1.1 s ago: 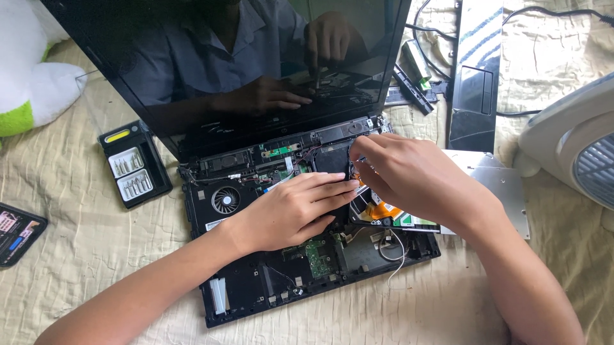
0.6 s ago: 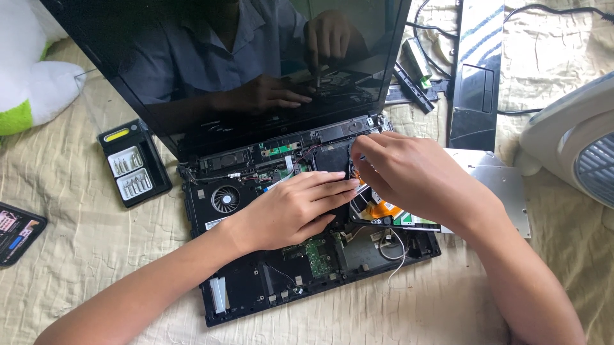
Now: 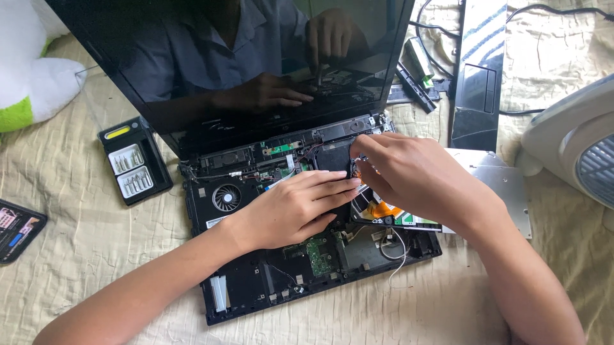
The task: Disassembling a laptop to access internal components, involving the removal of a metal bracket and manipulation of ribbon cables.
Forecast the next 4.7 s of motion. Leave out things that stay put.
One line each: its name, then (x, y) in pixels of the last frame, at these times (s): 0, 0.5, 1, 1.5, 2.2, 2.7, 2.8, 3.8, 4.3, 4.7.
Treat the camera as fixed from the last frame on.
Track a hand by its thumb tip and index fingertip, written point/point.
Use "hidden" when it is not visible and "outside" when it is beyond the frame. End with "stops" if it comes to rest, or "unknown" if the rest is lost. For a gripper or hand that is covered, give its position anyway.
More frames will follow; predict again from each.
right hand: (359, 165)/(367, 164) (359, 173)/(358, 168) (353, 168)/(358, 162) (359, 169)/(355, 156) (356, 170)/(354, 158) (356, 168)/(356, 157) (356, 169)/(357, 157) (349, 168)/(362, 164) (356, 171)/(354, 158) (355, 167)/(359, 164)

